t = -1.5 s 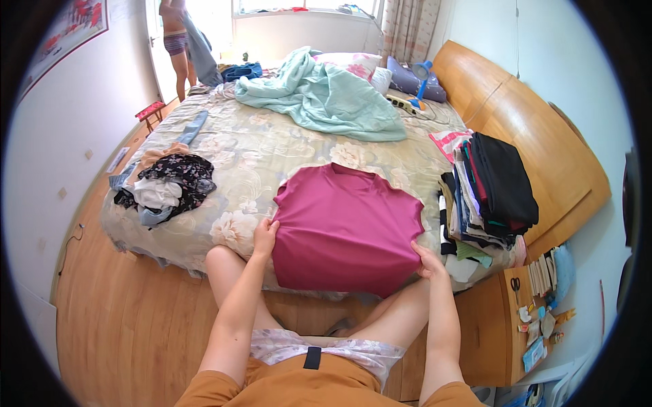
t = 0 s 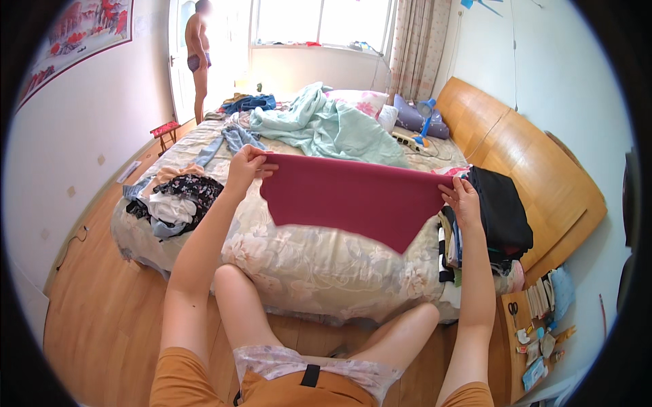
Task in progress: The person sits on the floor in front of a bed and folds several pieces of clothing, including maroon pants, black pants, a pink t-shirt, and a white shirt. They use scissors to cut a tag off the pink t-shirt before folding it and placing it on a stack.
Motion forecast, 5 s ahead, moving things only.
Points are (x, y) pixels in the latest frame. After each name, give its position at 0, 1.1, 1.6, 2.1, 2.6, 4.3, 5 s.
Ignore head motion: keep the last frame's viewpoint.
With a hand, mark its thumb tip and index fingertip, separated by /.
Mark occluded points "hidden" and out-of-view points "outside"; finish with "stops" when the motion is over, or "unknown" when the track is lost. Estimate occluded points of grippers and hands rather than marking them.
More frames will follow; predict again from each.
magenta t-shirt: (352, 198) (340, 240) (341, 243) (338, 245) (336, 244) stops
left hand: (263, 157)/(265, 157) (301, 237)/(299, 223) (272, 222)/(266, 216) (280, 213)/(278, 219) (261, 209)/(259, 212) (276, 223)/(272, 209) (252, 225)/(251, 222)
right hand: (455, 178)/(451, 181) (378, 245)/(386, 236) (409, 245)/(420, 240) (409, 241)/(417, 240) (408, 239)/(415, 240) (373, 216)/(375, 211) (404, 249)/(408, 242)

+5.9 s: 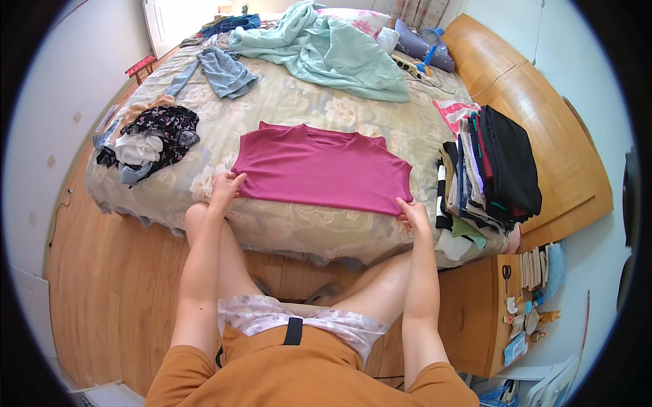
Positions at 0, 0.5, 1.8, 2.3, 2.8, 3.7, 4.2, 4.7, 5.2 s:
magenta t-shirt: (324, 169) (296, 165) (321, 183) (337, 168) (327, 179) (360, 234) (365, 249) (310, 190) (216, 68)
left hand: (245, 174)/(240, 178) (246, 178)/(248, 182) (266, 145)/(278, 137) (280, 146)/(289, 149) (284, 160)/(285, 161) (274, 179)/(294, 175) (278, 235)/(298, 234) (243, 145)/(257, 148) (198, 98)/(205, 100)
right hand: (396, 198)/(397, 206) (343, 141)/(346, 140) (396, 133)/(379, 128) (346, 209)/(348, 201) (332, 210)/(323, 210) (436, 202)/(416, 200) (443, 230)/(419, 216) (377, 132)/(365, 136) (274, 83)/(270, 88)

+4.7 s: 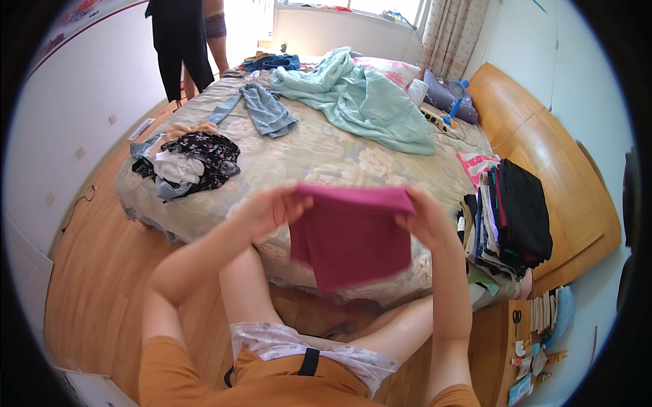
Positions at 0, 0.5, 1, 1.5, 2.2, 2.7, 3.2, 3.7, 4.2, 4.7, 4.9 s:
magenta t-shirt: (351, 232) (268, 106) (269, 125) stops
white collared shirt: (178, 168) (178, 168) (178, 168) (172, 166) (223, 118) (398, 239) (341, 218) (330, 220) (336, 240) (329, 251) (313, 264)
left hand: (292, 185)/(304, 189) (245, 131)/(251, 134) (221, 193)/(226, 189) (203, 157)/(197, 154) (284, 96)/(285, 86) (330, 224)/(333, 224) (239, 183)/(242, 179) (354, 246)/(358, 243) (330, 277)/(332, 274) (319, 290)/(321, 284) (297, 275)/(304, 266)
right hand: (411, 186)/(400, 189) (319, 130)/(315, 133) (360, 230)/(364, 234) (360, 227)/(363, 232) (364, 229)/(367, 233) (381, 223)/(379, 217) (409, 237)/(406, 224) (380, 249)/(383, 239) (361, 289)/(353, 292) (365, 280)/(366, 277) (315, 318)/(312, 306)

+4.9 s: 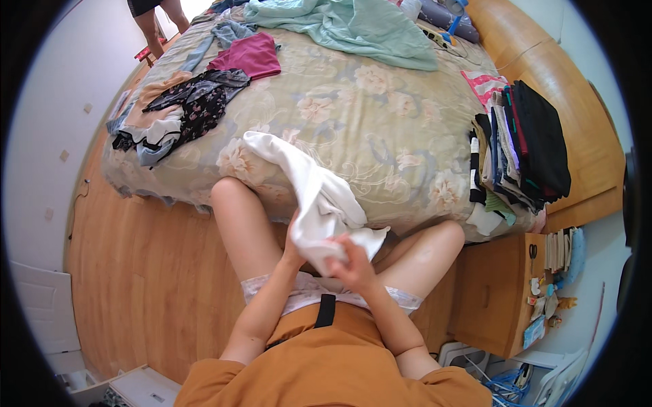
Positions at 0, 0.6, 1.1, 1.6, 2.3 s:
white collared shirt: (319, 201) (319, 237) (367, 211) (370, 143) (367, 147)
left hand: (304, 213)/(311, 202) (323, 229)/(335, 221) (305, 200)/(320, 199) (293, 142)/(301, 146) (316, 148)/(316, 149)
right hand: (330, 261)/(325, 248) (355, 236)/(368, 217) (477, 181)/(465, 168) (436, 134)/(437, 144) (407, 143)/(409, 144)

